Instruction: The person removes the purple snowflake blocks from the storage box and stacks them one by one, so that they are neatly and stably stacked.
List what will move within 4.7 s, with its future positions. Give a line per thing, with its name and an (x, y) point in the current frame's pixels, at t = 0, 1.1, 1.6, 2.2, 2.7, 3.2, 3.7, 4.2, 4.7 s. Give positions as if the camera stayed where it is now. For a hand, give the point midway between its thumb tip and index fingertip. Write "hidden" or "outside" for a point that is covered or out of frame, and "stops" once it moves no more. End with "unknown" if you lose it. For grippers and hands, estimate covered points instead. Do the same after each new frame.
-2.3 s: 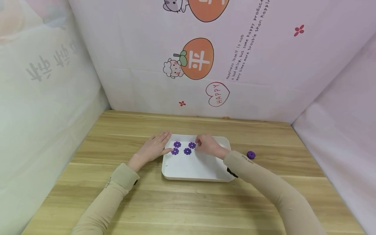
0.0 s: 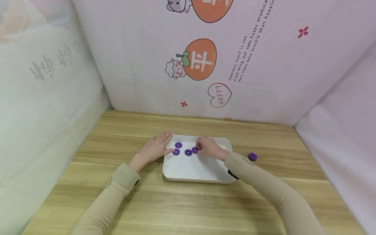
purple snowflake block: (195, 150) (195, 151) (198, 151) (199, 153) (199, 154) (205, 150) (215, 146) (225, 143) (238, 145)
right hand: (201, 150) (201, 152) (204, 151) (205, 153) (205, 154) (212, 151) (221, 147) (232, 145) (245, 147)

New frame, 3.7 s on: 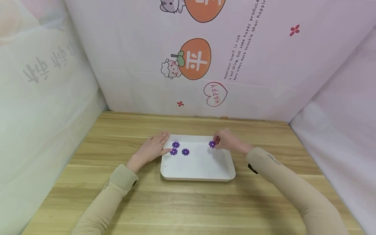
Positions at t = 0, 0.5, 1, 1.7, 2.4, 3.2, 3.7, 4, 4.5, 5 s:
purple snowflake block: (212, 144) (222, 141) (235, 143) (247, 148) (249, 152) stops
right hand: (218, 146) (229, 143) (241, 145) (253, 150) (255, 153) (256, 154) (256, 154) (256, 155) (255, 152) (244, 145)

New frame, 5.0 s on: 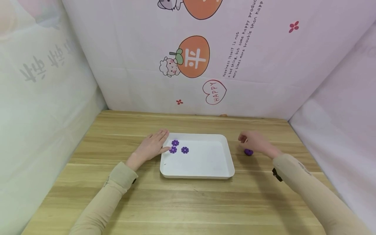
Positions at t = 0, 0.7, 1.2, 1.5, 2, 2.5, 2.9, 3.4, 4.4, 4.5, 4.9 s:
purple snowflake block: (185, 150) (185, 150) (185, 150) (185, 150) (185, 150) (184, 149) (184, 150) (184, 149) (188, 148) (189, 148) (196, 146)
right hand: (243, 143) (220, 143) (206, 146) (199, 147) (192, 148) (189, 150) (189, 150) (189, 150) (193, 149) (194, 148) (201, 146)

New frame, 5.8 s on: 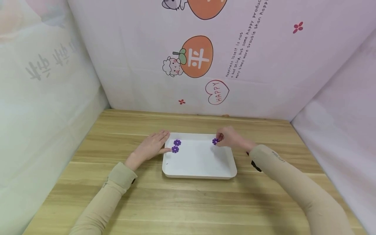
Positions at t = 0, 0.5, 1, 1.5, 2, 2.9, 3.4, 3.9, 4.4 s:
purple snowflake block: (216, 141) (230, 140) (242, 142) (249, 146) (251, 149) stops
right hand: (221, 143) (235, 142) (247, 144) (254, 147) (257, 150) (256, 152) (257, 152) (257, 152) (252, 146)

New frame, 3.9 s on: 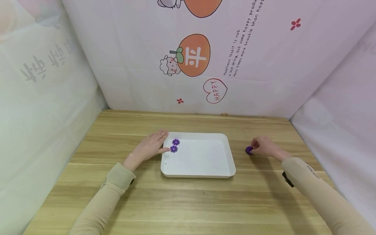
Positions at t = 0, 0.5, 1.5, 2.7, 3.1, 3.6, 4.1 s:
right hand: (255, 150) (251, 144) (226, 139) (202, 141) (195, 142) (187, 142) (183, 142)

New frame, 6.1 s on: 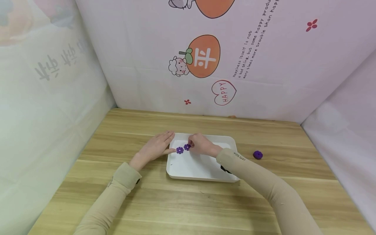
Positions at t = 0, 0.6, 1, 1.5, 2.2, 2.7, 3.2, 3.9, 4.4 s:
purple snowflake block: (187, 147) (188, 147) (190, 149) (191, 149) (206, 148) (218, 146) (230, 143) (249, 146) (258, 150)
right hand: (193, 147) (193, 148) (195, 150) (196, 150) (211, 149) (225, 148) (237, 145) (255, 149) (263, 153)

